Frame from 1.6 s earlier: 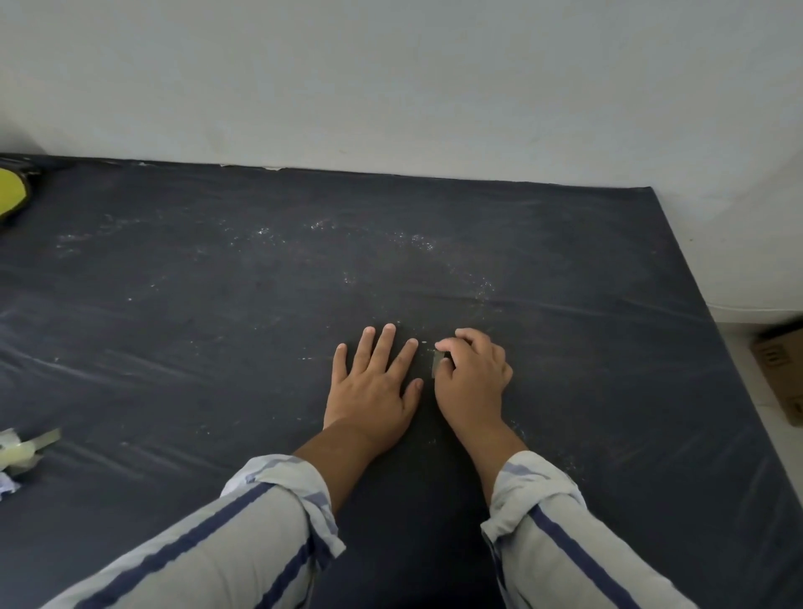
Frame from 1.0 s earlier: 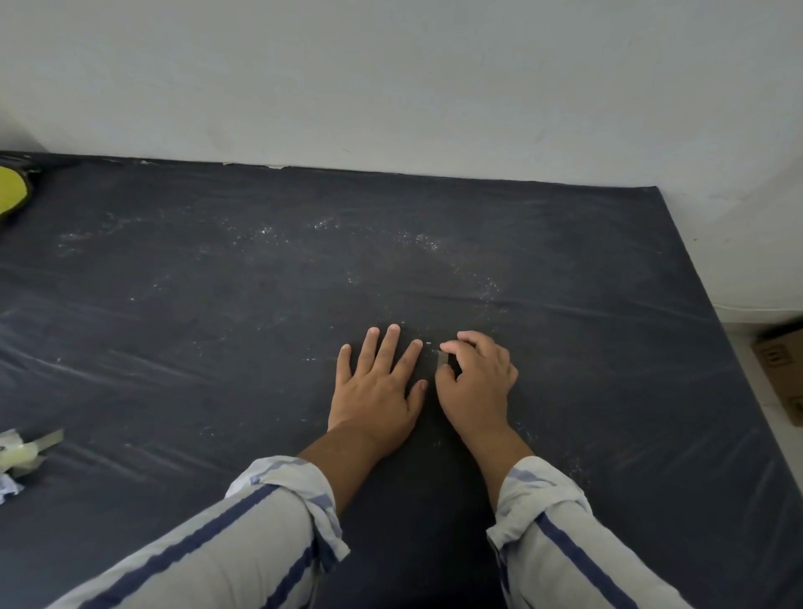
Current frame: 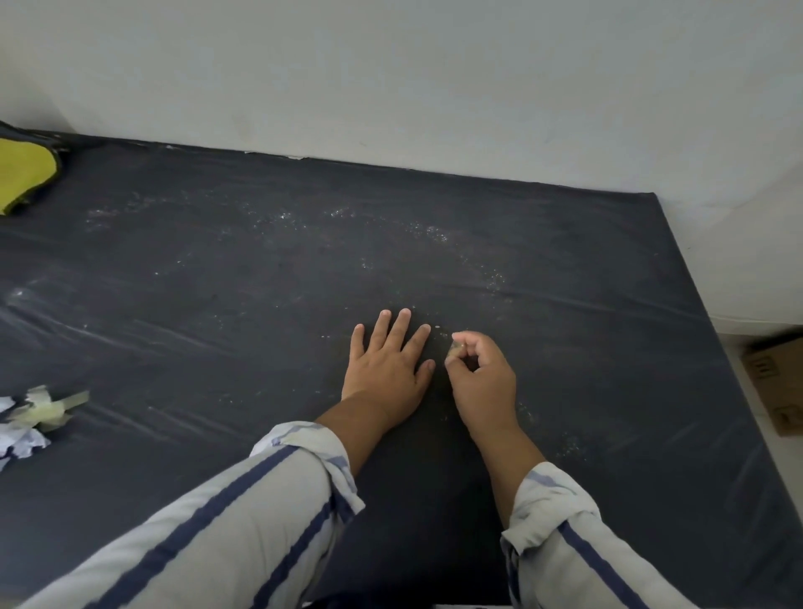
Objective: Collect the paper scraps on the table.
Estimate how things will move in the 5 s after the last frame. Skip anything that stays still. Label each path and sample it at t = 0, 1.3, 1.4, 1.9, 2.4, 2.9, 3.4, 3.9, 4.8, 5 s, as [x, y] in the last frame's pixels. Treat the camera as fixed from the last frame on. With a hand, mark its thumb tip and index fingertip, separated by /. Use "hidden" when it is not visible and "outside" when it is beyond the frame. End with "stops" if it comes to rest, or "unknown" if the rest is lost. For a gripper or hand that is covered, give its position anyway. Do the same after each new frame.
small translucent tape scrap: [457, 348] [33, 394] [36, 390] [53, 396] hidden hidden hidden hidden hidden hidden
bunch of white paper scraps: [28, 424] [39, 403] [46, 401] [55, 408] [27, 427] [18, 428] [25, 422] [15, 421] [42, 413] [44, 416]
left hand: [429, 354]/[425, 318] [5, 402]/[20, 417] [15, 400]/[24, 411] [7, 400]/[24, 398] outside outside/[2, 400] outside outside/[1, 430] outside/[23, 409] [1, 441]/[24, 422]
right hand: [451, 354]/[448, 337] [32, 405]/[28, 405] [37, 397]/[33, 403] [71, 391]/[66, 380] [32, 428]/[42, 378] outside/[17, 375] outside/[19, 373] [3, 439]/outside [22, 440]/[42, 375] [19, 444]/[42, 385]

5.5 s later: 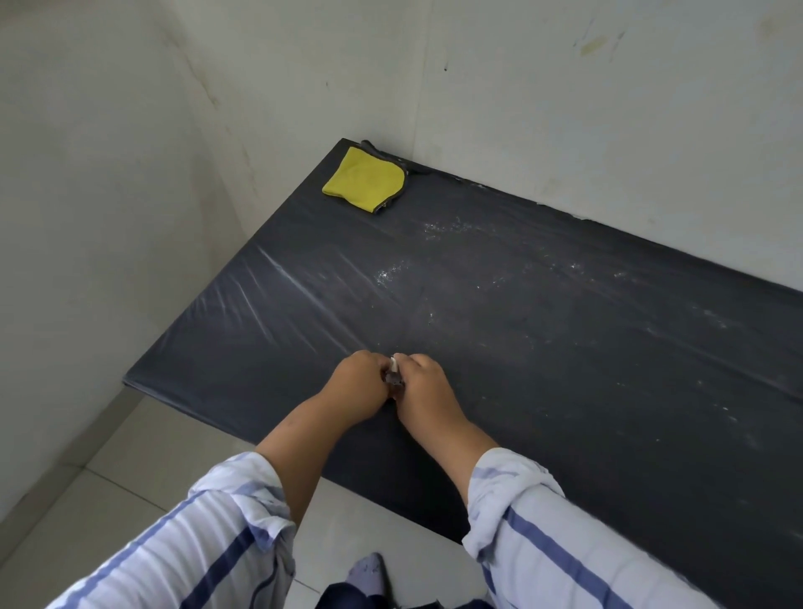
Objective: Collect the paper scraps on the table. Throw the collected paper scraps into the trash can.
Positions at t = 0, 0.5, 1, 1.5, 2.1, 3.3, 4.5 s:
bunch of white paper scraps: [394, 374] [428, 353] [541, 412] outside outside outside outside
left hand: [386, 381]/[389, 387] [415, 362]/[420, 369] [535, 418]/[532, 426] outside outside outside outside
right hand: [397, 384]/[393, 352] [431, 362]/[427, 357] [545, 423]/[534, 412] outside outside outside outside

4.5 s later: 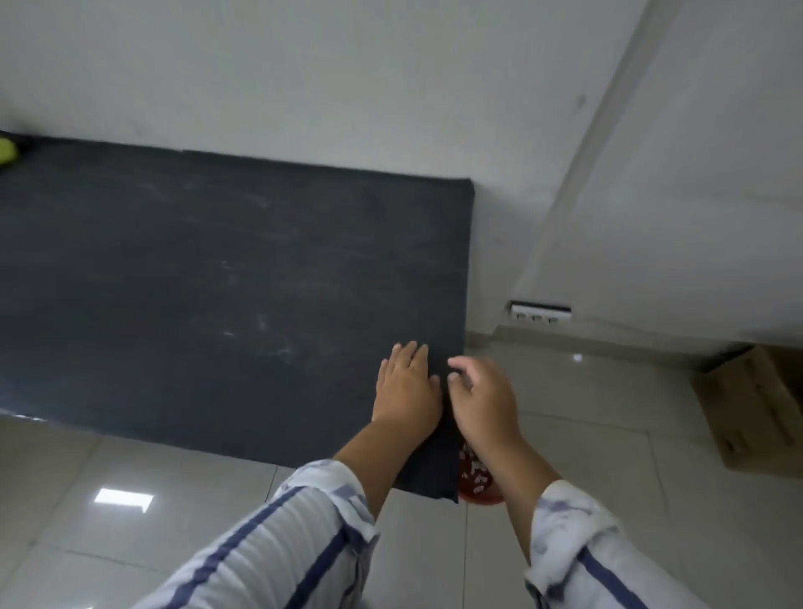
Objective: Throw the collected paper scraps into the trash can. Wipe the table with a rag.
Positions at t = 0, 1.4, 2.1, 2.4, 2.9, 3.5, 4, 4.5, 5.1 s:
yellow and gray rag: [5, 151] [5, 151] [8, 166] [28, 176] [20, 192] [162, 277] [43, 280] [34, 293] outside
left hand: [432, 370]/[420, 338] outside outside outside outside outside outside outside outside
right hand: [455, 375]/[448, 362] outside outside outside outside [82, 259]/[96, 254] outside [48, 301]/[74, 283] [54, 298]/[83, 279]

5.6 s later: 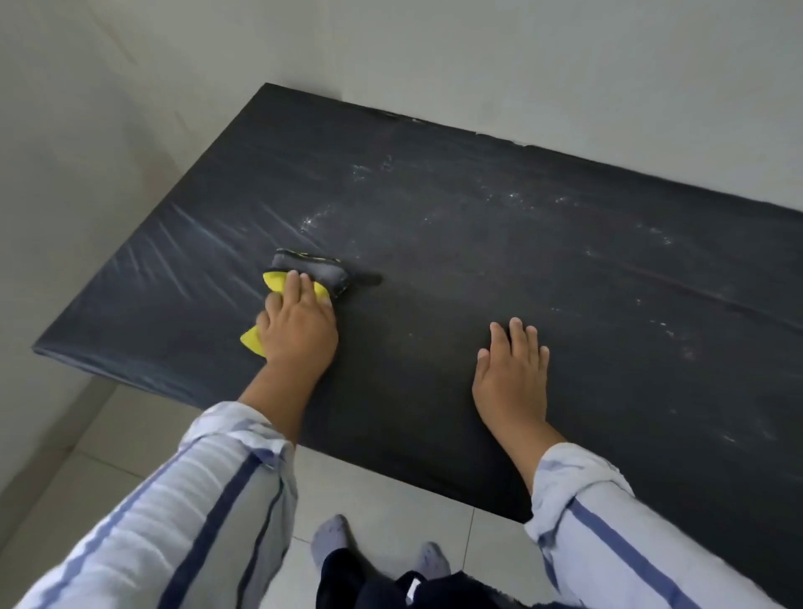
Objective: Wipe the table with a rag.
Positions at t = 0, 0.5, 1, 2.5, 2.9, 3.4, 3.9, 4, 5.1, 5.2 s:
yellow and gray rag: [296, 301] [251, 294] [252, 290] [191, 290] [286, 312] [386, 293] [449, 267] [413, 236] [435, 159] [466, 165]
left hand: [324, 296]/[302, 274] [278, 285]/[257, 270] [278, 285]/[264, 267] [213, 292]/[203, 282] [303, 328]/[301, 309] [408, 305]/[405, 281] [472, 281]/[466, 257] [435, 245]/[426, 223] [454, 154]/[445, 141] [486, 162]/[482, 148]
right hand: [486, 349]/[498, 321] [457, 335]/[468, 310] [456, 334]/[467, 309] [399, 316]/[408, 292] [401, 315]/[409, 292] [457, 309]/[459, 287] [520, 282]/[523, 254] [520, 273]/[525, 252] [530, 253]/[535, 237] [522, 237]/[527, 221]

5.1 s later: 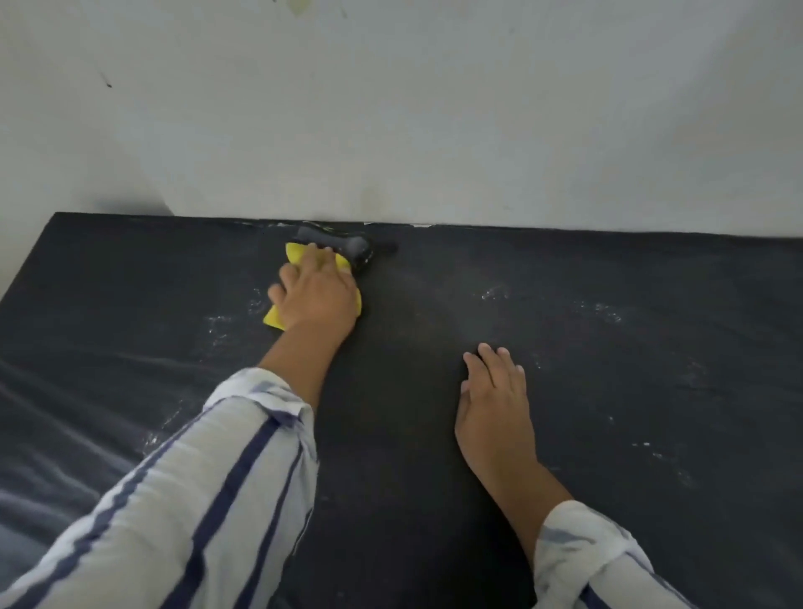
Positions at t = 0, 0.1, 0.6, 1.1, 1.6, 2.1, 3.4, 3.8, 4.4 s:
yellow and gray rag: [320, 276] [360, 281] [331, 267] [194, 306] [50, 366] outside [161, 316] [118, 253] [96, 386]
left hand: [342, 268]/[327, 246] [385, 275]/[376, 251] [352, 261]/[341, 241] [196, 295]/[188, 293] [56, 355]/[50, 358] outside [179, 309]/[184, 292] [128, 244]/[125, 235] [110, 382]/[122, 367]
right hand: [471, 385]/[470, 356] [455, 365]/[455, 337] [416, 328]/[426, 295] [354, 331]/[363, 297] [313, 347]/[325, 312] [279, 379]/[288, 343] [222, 316]/[227, 283] stops

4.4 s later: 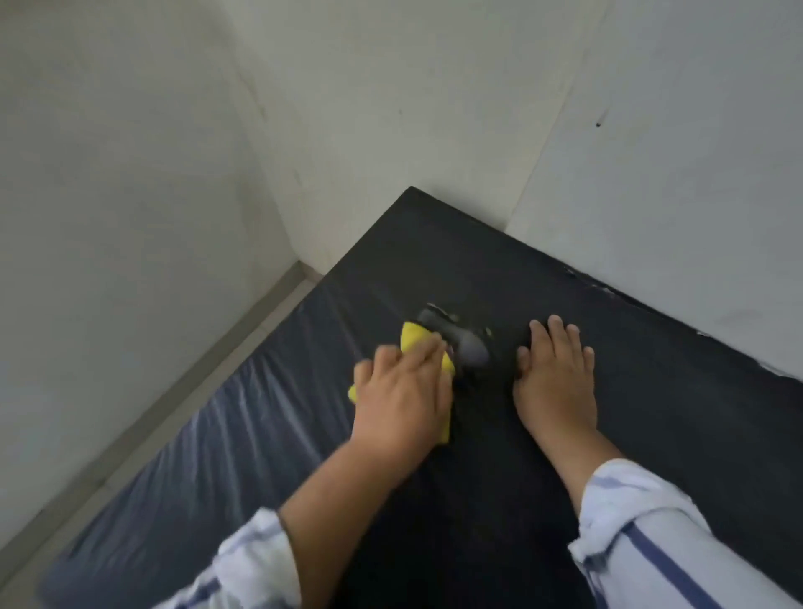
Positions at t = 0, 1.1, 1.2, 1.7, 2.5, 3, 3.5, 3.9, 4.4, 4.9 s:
yellow and gray rag: [419, 365] [352, 584] [352, 592] [512, 552] [675, 549] [750, 459] [758, 411] outside outside outside
left hand: [441, 373]/[437, 356] [346, 583]/[348, 534] [296, 600]/[300, 544] [347, 586]/[323, 519] [567, 540]/[559, 473] [674, 447]/[659, 394] [716, 419]/[696, 369] [726, 431]/[704, 380] [771, 519]/[743, 456] outside/[728, 556]
right hand: [526, 348]/[539, 320] [400, 599]/[385, 537] outside/[381, 569] outside/[521, 583] [666, 596]/[646, 542] [749, 496]/[727, 441] [755, 433]/[735, 394] outside outside outside

